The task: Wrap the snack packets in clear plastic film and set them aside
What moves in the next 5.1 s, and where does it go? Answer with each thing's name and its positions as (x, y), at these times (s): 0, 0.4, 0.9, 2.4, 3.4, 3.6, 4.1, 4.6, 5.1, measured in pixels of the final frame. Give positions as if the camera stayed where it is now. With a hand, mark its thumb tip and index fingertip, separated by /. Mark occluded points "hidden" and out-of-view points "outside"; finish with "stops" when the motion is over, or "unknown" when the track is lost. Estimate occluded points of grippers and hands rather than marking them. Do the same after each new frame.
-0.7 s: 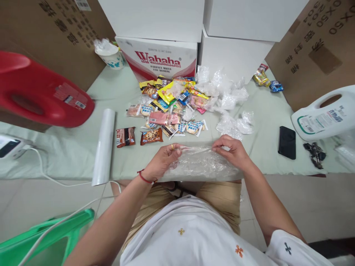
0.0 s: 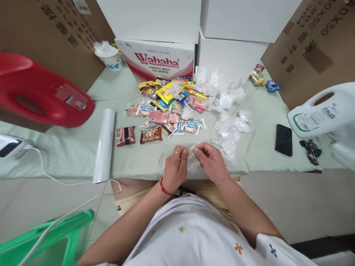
left hand: (185, 150)/(186, 156) (177, 143)/(175, 152) (168, 152)/(169, 159) (176, 156)/(171, 167) (160, 147)/(162, 156) (157, 149)/(159, 158) (177, 158)/(181, 151) (177, 157)/(180, 144) (177, 156)/(180, 144)
right hand: (194, 148)/(196, 155) (197, 153)/(199, 159) (198, 169)/(199, 152) (209, 158)/(207, 159) (210, 153)/(214, 145) (201, 144)/(202, 146) (207, 145)/(208, 149) (191, 132)/(193, 125) (193, 134)/(192, 123)

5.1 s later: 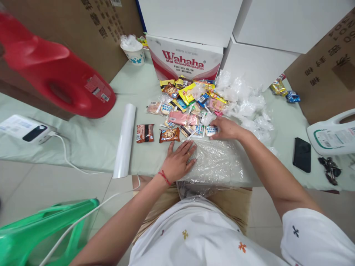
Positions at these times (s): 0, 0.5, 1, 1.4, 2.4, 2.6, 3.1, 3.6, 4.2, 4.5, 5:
blue and white cracker packet: (211, 131) (213, 132) (213, 128) (224, 142) (210, 156) (210, 156) (209, 156) (225, 150) (208, 160) stops
blue and white cracker packet: (198, 130) (198, 130) (198, 130) (198, 130) (198, 130) (198, 130) (198, 130) (198, 130) (198, 128) (204, 127) (209, 159)
small wad of plastic film: (208, 118) (208, 118) (207, 119) (215, 134) (227, 121) (231, 118) stops
left hand: (195, 159)/(198, 147) (195, 159)/(197, 147) (194, 159)/(197, 147) (194, 153)/(197, 141) stops
right hand: (211, 138)/(209, 126) (214, 136)/(212, 127) (216, 134)/(214, 125) (225, 149)/(224, 142) (226, 122)/(227, 116) (228, 125)/(233, 119) (215, 161)/(209, 151) (223, 159)/(222, 150) (200, 128)/(205, 127) (202, 125)/(208, 125) (209, 157)/(204, 154)

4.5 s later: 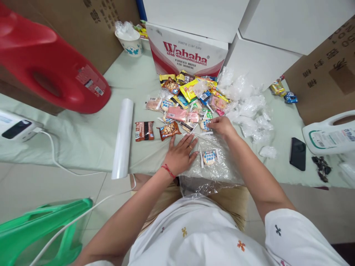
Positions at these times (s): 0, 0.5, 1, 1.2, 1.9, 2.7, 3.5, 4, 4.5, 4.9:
clear plastic film sheet: (211, 163) (213, 167) (213, 162) (213, 162) (212, 166) (211, 164) (217, 163) (214, 163) (211, 153) (205, 152)
blue and white cracker packet: (206, 125) (213, 158) (213, 157) (213, 157) hidden hidden (210, 146) stops
green snack packet: (207, 114) (207, 114) (207, 114) (205, 116) (217, 161) (216, 156) (218, 156) (217, 158) (215, 157) (212, 156)
left hand: (197, 152)/(199, 140) (197, 150)/(199, 140) (190, 144)/(193, 140) (187, 144)/(189, 142) (200, 138)/(205, 132) (215, 137)/(211, 138) (210, 159)/(211, 158) (208, 160)/(210, 158) (205, 157)/(209, 155) (195, 155)/(182, 140)
right hand: (204, 124)/(210, 124) (212, 156)/(207, 154) (217, 118)/(217, 119) (205, 117)/(211, 114) (215, 160)/(211, 155) (214, 162)/(210, 152) (225, 149)/(220, 150) (225, 179)/(221, 175) (217, 148)/(217, 150) (215, 146)/(216, 151)

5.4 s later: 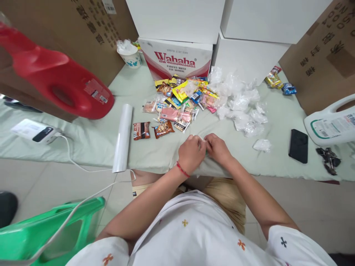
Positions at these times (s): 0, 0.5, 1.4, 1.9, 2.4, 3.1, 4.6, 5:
clear plastic film sheet: (204, 143) (203, 145) (201, 138) (280, 133) (275, 108) (270, 79) stops
blue and white cracker packet: (198, 140) (198, 139) (201, 133) hidden hidden hidden hidden hidden
green snack packet: (201, 149) (202, 148) (201, 141) (280, 133) (275, 109) (270, 79) stops
clear plastic film sheet: (262, 146) (262, 146) (262, 146) (262, 146) (262, 146) (256, 145) (226, 151) (217, 146)
left hand: (201, 143)/(200, 145) (197, 150)/(202, 143) (196, 146)/(200, 140) (189, 154)/(196, 153) (190, 152)/(196, 149) (196, 153)/(199, 151) (213, 153)/(208, 144) (216, 149)/(217, 153)
right hand: (205, 142)/(204, 145) (210, 147)/(213, 144) (207, 136)/(205, 140) (290, 127)/(280, 132) unknown

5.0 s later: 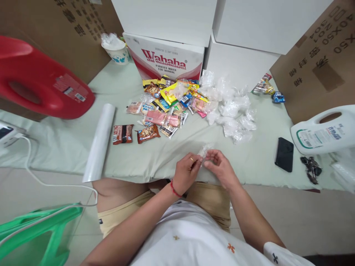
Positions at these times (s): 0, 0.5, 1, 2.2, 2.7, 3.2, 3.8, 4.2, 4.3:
clear plastic film sheet: (204, 154) (202, 154) (202, 147) (206, 149) (198, 146) (203, 155) (194, 160) (196, 165) (191, 164)
left hand: (202, 158)/(203, 163) (185, 149)/(182, 153) (178, 141)/(175, 146) (206, 148)/(202, 152) (178, 159)/(177, 161) (193, 154)/(188, 148) (180, 148)/(177, 158) (172, 153)/(170, 162) (174, 152)/(172, 161)
right hand: (208, 157)/(211, 151) (220, 154)/(221, 153) (219, 150)/(220, 150) (227, 162)/(223, 159) (216, 147)/(216, 151) (216, 151)/(216, 154) (205, 167)/(204, 148) (213, 148)/(215, 148) (200, 169)/(200, 156)

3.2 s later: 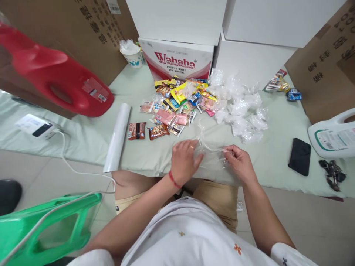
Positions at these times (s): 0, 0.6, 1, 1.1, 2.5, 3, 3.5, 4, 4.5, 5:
clear plastic film sheet: (210, 153) (201, 157) (202, 162) (197, 161) (203, 152) (210, 152) (210, 152) (209, 152) (208, 157) (210, 158)
clump of crumpled plastic film: (248, 126) (248, 126) (248, 126) (248, 126) (248, 126) (251, 123) (259, 123) stops
white cracker packet with dark stripe: (191, 117) (191, 117) (191, 117) (191, 117) (191, 117) (191, 117) (191, 117) (191, 117) (199, 109) (206, 156)
left hand: (200, 151)/(195, 145) (188, 145)/(185, 155) (180, 149)/(177, 158) (181, 148)/(179, 158) (171, 134)/(171, 141) (196, 144)/(197, 135) unknown
right hand: (223, 150)/(223, 152) (212, 165)/(211, 146) (220, 146)/(222, 146) (206, 167)/(207, 153) (231, 138)/(231, 145) (234, 131)/(233, 133) (214, 155)/(211, 147) (226, 156)/(223, 159) (202, 109)/(203, 111) (209, 144)/(211, 146)

